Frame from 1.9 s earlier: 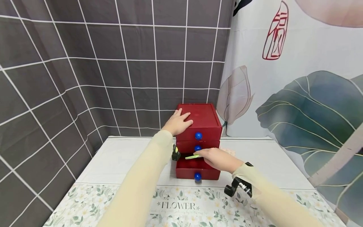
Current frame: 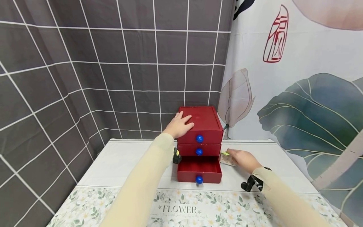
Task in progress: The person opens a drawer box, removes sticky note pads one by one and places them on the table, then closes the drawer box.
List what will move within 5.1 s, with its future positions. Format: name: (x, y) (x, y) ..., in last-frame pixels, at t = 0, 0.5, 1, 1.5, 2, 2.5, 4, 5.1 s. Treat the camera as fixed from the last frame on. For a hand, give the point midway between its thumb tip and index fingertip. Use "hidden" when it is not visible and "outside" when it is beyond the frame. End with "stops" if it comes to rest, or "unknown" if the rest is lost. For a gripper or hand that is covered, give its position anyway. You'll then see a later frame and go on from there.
red drawer with blue knob: (199, 174) (199, 174) (199, 174) (199, 174) (199, 174) (200, 169) (199, 161) hidden
right hand: (233, 155) (231, 160) (229, 161) (224, 159) (216, 164) (215, 160) (214, 157) unknown

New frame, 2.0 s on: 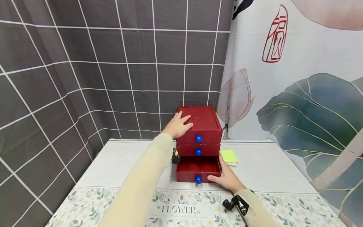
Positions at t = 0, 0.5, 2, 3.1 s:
red drawer with blue knob: (199, 174) (199, 170) (198, 161) hidden

